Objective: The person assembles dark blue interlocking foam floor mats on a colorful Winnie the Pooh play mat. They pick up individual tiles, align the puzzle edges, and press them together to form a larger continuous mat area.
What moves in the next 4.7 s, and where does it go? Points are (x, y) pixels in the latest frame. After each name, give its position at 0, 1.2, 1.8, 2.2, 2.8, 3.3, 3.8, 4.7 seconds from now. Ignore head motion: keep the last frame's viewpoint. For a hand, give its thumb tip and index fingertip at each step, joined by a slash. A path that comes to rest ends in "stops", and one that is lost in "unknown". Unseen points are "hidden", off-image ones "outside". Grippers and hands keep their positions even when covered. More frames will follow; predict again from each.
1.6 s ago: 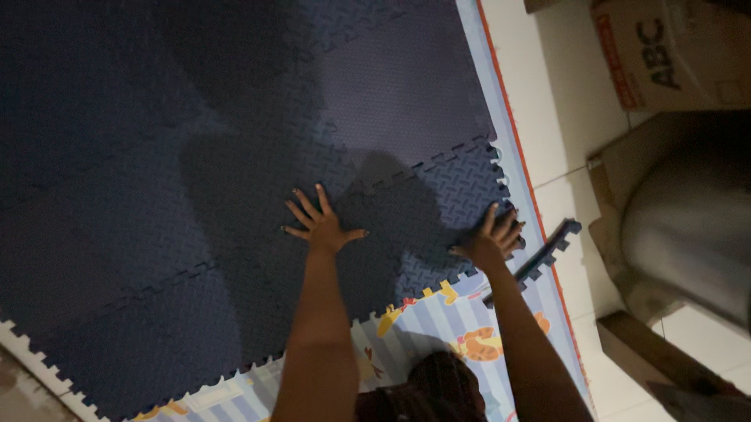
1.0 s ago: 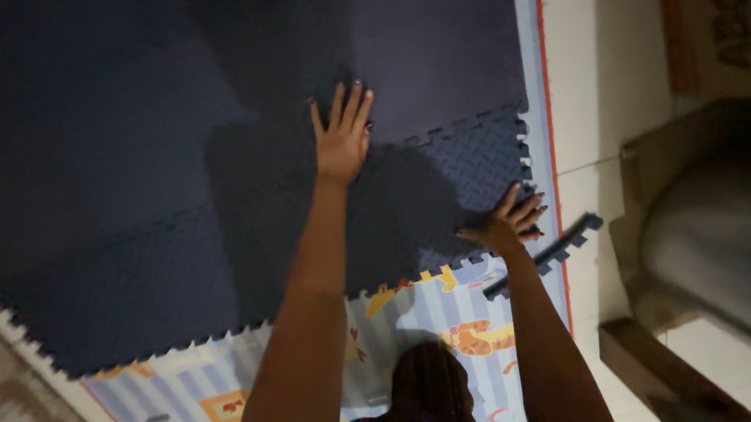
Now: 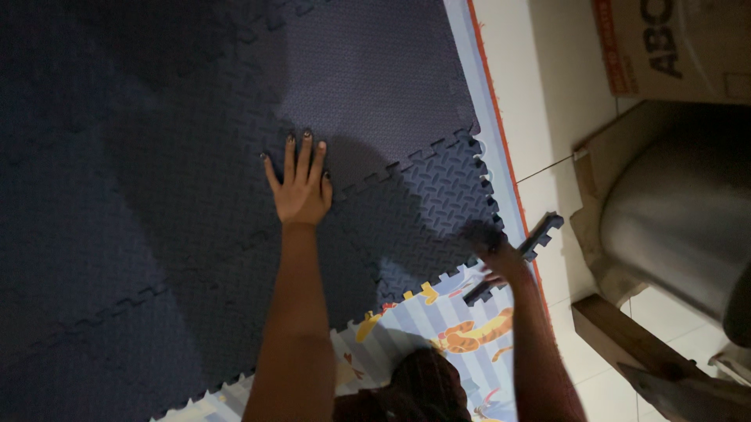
dark blue foam edge strip: (520, 254) (520, 254) (520, 254) (520, 254) (520, 254) (527, 308) outside hidden
left hand: (325, 177)/(321, 145) (321, 180)/(317, 145) (322, 183)/(317, 149) (314, 177)/(301, 145) (298, 285)/(256, 257) (370, 381)/(361, 360) outside/(387, 408) (404, 402)/(396, 382)
right hand: (475, 244)/(488, 241) (445, 103)/(469, 80) (421, 175)/(451, 146) (384, 208)/(404, 175) (404, 233)/(423, 201) (499, 355)/(511, 346) outside outside

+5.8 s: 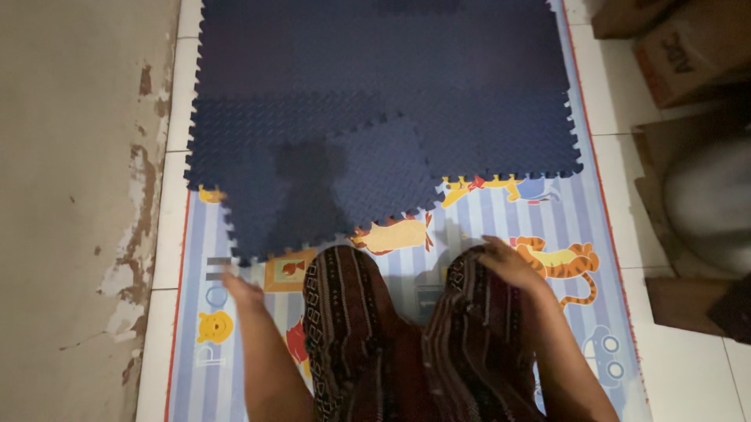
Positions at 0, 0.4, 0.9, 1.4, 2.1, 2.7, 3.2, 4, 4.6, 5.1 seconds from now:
dark blue two-tile foam mat piece: (323, 188) (331, 199) (325, 211) (311, 218) (274, 234) (287, 241) (290, 240) (302, 236) stops
left hand: (231, 260)/(218, 269) (314, 293)/(261, 302) (324, 294)/(265, 302) (269, 256)/(276, 256) (258, 277)/(254, 277) (262, 279)/(261, 277) (265, 282)/(263, 293) (247, 310)/(225, 308) stops
right hand: (481, 260)/(483, 240) (443, 215)/(456, 197) (414, 225)/(422, 233) (408, 236)/(407, 236) (382, 254)/(398, 237) (376, 257)/(398, 234) (370, 201)/(364, 186) (288, 201)/(285, 189) (224, 200)/(221, 189) (251, 169)/(237, 143)

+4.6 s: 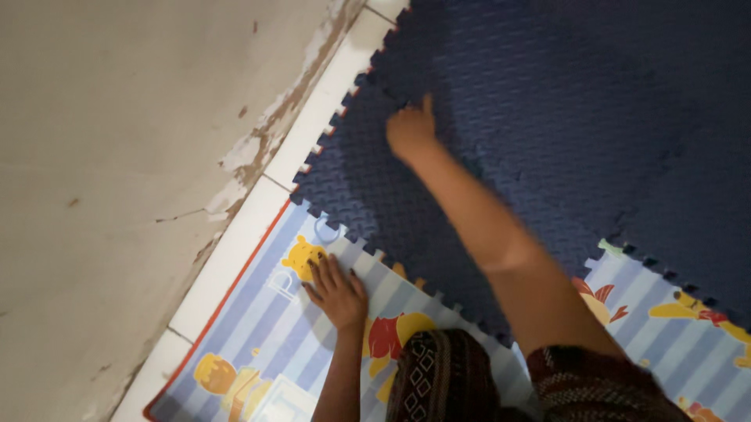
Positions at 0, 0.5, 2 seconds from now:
left hand: (351, 275)/(329, 258) (352, 272)/(330, 254) (327, 168)/(310, 155)
right hand: (394, 122)/(396, 103) (451, 101)/(460, 55) (615, 219)/(644, 202)

